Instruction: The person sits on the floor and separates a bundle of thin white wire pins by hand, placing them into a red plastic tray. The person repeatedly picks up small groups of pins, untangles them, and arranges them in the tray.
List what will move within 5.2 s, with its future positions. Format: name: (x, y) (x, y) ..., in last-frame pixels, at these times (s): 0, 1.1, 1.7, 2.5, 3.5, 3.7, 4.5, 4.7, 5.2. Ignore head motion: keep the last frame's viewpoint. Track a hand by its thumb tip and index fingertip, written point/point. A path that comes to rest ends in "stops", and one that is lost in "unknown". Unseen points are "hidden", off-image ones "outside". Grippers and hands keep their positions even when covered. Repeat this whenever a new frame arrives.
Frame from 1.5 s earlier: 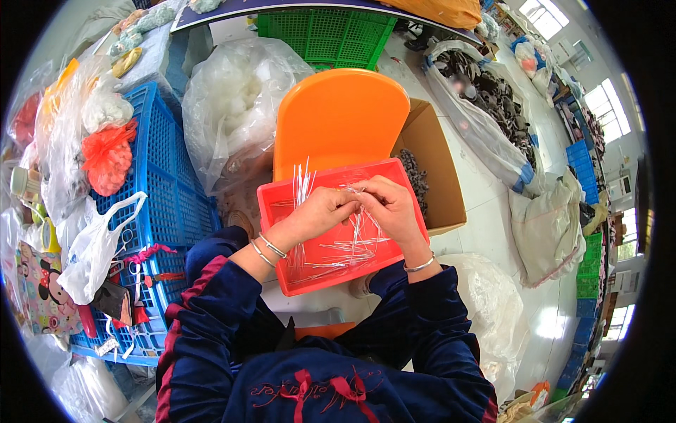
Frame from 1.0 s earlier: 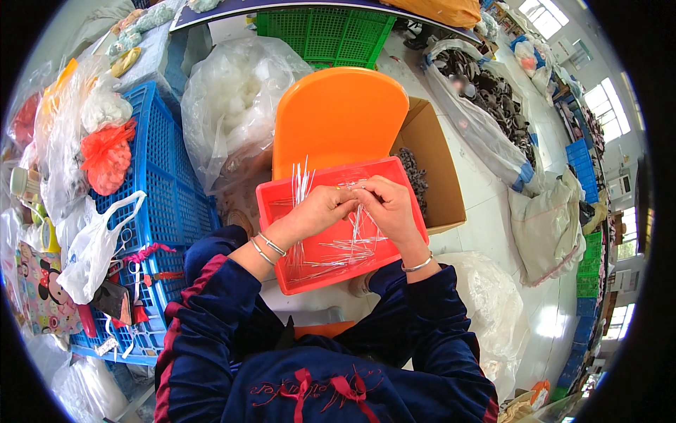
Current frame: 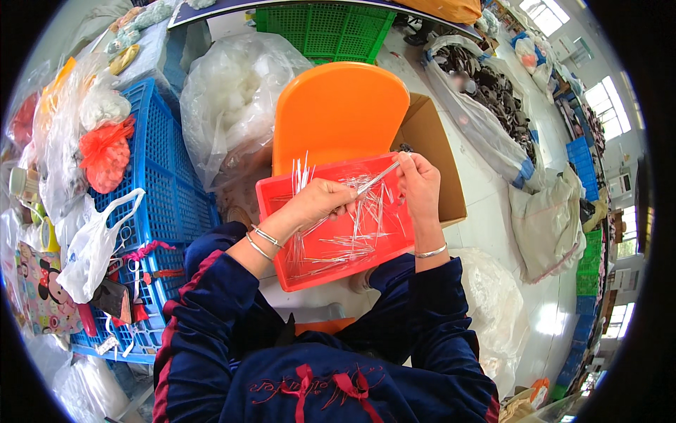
small bunch of thin white wire pins: (364, 188) (359, 196) (328, 216) (337, 208) (342, 200) (335, 195) stops
left hand: (353, 194)/(355, 206) (355, 200)/(356, 211) (345, 205)/(347, 210) (345, 188)/(350, 176) (351, 197)/(356, 208) (343, 186)/(355, 193) (343, 194)/(359, 206) stops
right hand: (403, 155)/(396, 162) (400, 158)/(392, 163) (324, 225)/(322, 216) (351, 185)/(353, 199) (365, 175)/(349, 185) (378, 171)/(362, 178) (402, 158)/(387, 172) stops

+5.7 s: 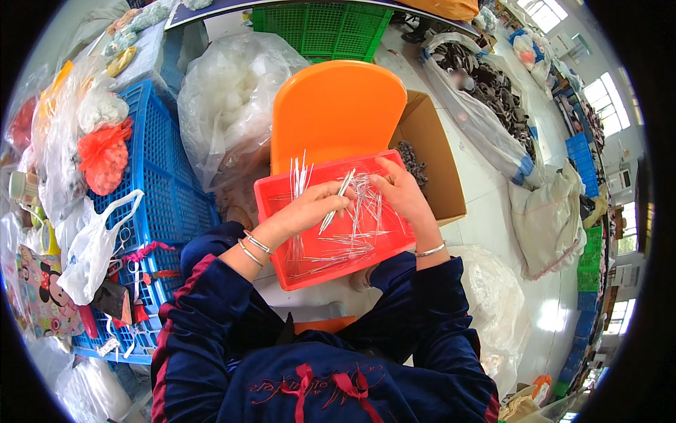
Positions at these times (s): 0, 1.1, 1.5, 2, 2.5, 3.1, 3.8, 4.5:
small bunch of thin white wire pins: (337, 200) (332, 199) (328, 186) (334, 216) (346, 211) (350, 207) (358, 207) (343, 209)
left hand: (345, 201)/(355, 199) (338, 198)/(349, 194) (349, 183)/(353, 196) (358, 201)/(360, 215) (359, 201)/(355, 213) (358, 206)/(352, 220) (358, 207)/(356, 219) (343, 193)/(354, 204)
right hand: (377, 173)/(375, 163) (408, 161)/(403, 164) (373, 180)/(369, 179) (366, 183)/(364, 181) (371, 177)/(366, 178) (373, 173)/(355, 181) (374, 172)/(367, 183) (359, 180)/(354, 187)

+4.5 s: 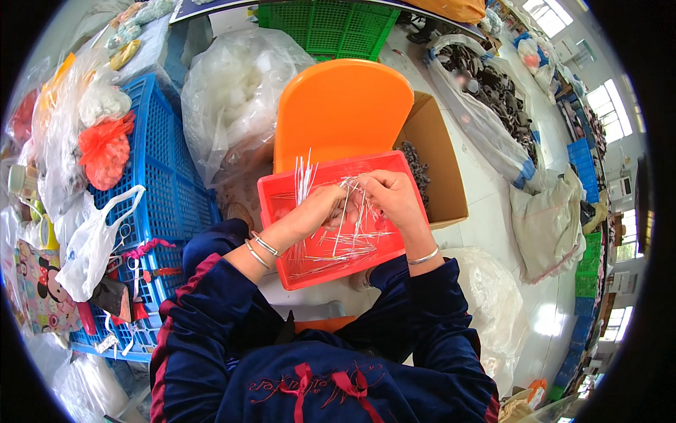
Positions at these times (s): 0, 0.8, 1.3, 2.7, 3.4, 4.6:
small bunch of thin white wire pins: (346, 208) (353, 209) (351, 209) (348, 193) (361, 204) (339, 200)
left hand: (346, 192)/(358, 204) (355, 198)/(358, 213) (358, 199)/(361, 213) (356, 195)/(347, 208) (361, 201)/(350, 217) (346, 193)/(359, 201)
right hand: (363, 180)/(358, 187) (374, 172)/(357, 177) (380, 170)/(368, 181) (359, 186)/(359, 196) (383, 168)/(362, 169) (414, 154)/(407, 166)

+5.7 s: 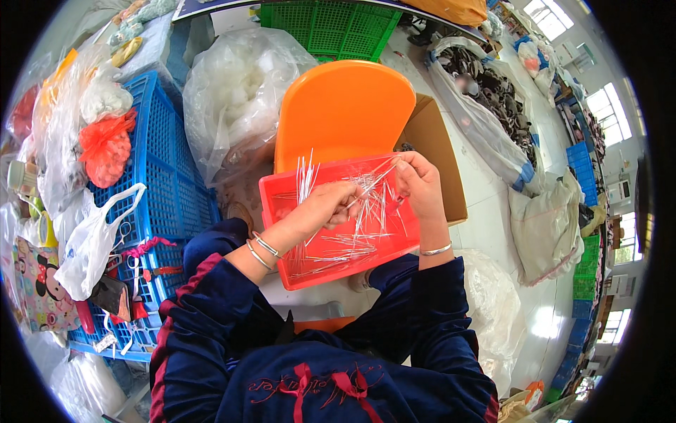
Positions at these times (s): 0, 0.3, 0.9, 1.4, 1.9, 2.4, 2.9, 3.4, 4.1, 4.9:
small bunch of thin white wire pins: (364, 190) (367, 194) (370, 193) (370, 197) (368, 201) (371, 204) (375, 210) (373, 203) (371, 204) (339, 199)
left hand: (353, 189)/(362, 200) (358, 190)/(361, 208) (362, 205)/(362, 217) (364, 204)/(366, 219) (366, 209)/(365, 226) (370, 215)/(352, 235) (370, 217)/(360, 237) (369, 218)/(367, 236) (369, 223)/(363, 240) (332, 168)/(355, 198)
right hand: (399, 164)/(392, 165) (398, 165)/(392, 166) (387, 170)/(381, 171) (387, 167)/(368, 171) (385, 163)/(376, 177) (382, 161)/(382, 181) (385, 156)/(385, 176) (390, 155)/(373, 172) (388, 160)/(375, 178) (379, 167)/(377, 170)

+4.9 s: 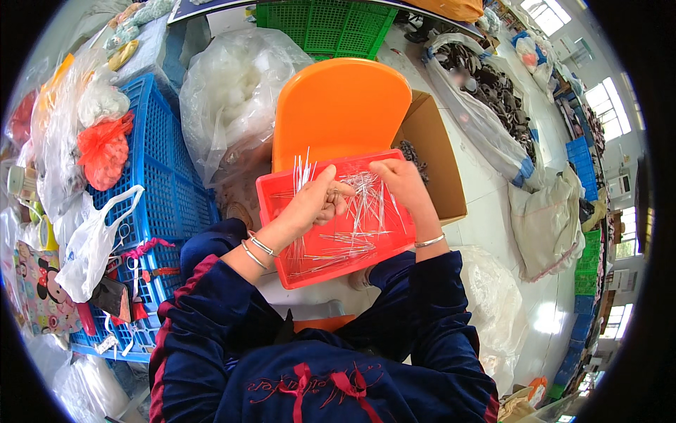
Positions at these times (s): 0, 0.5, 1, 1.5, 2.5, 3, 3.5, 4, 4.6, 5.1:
small bunch of thin white wire pins: (336, 198) (334, 204) (361, 201) (360, 201) (365, 201) (359, 190) (353, 189) (356, 202) (362, 206) (364, 206)
left hand: (328, 167)/(353, 196) (340, 176)/(354, 196) (367, 198)/(371, 223) (365, 199)/(360, 229) (364, 197)/(363, 219) (359, 192)/(366, 205) (354, 189)/(362, 204) (359, 200)/(363, 218) (363, 205)/(370, 224) (367, 212)/(374, 226)
right hand: (376, 164)/(375, 168) (352, 179)/(356, 193) (367, 158)/(367, 176) (363, 160)/(364, 180) (373, 149)/(376, 173) (382, 154)/(375, 172) (359, 163)/(350, 168) (375, 168)/(354, 173) (382, 165)/(369, 179) (383, 166)/(372, 180)

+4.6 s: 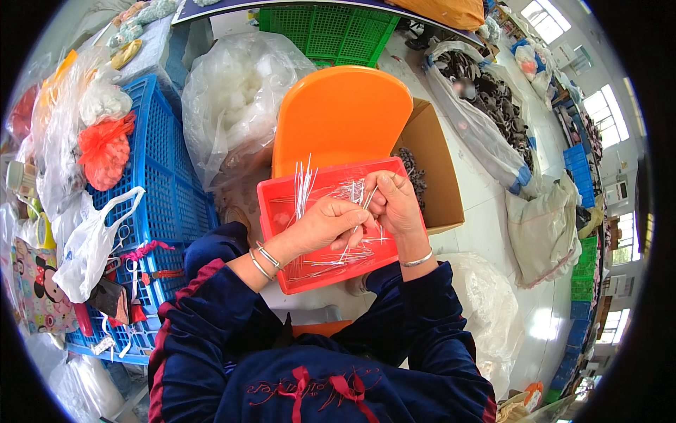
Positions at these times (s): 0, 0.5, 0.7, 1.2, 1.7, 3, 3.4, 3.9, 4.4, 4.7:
bundle of long white wire pins: (302, 192) (302, 192) (302, 192) (314, 200) (328, 199) (331, 197) (301, 190) (298, 184) stops
left hand: (364, 212)/(370, 231) (368, 218)/(374, 233) (344, 223)/(326, 234) (315, 202)/(308, 209) (333, 201)/(325, 213) (324, 215)/(321, 222) (305, 202)/(305, 212) (326, 200)/(322, 199) (349, 197)/(350, 202) (346, 199)/(348, 196)
right hand: (383, 173)/(370, 186) (384, 174)/(373, 187) (385, 175)/(379, 185) (344, 192)/(341, 197) (339, 183)/(340, 192) (428, 147)/(421, 147) (431, 156)/(423, 157) (347, 193)/(349, 190) (354, 190)/(353, 189) (359, 186)/(354, 182)

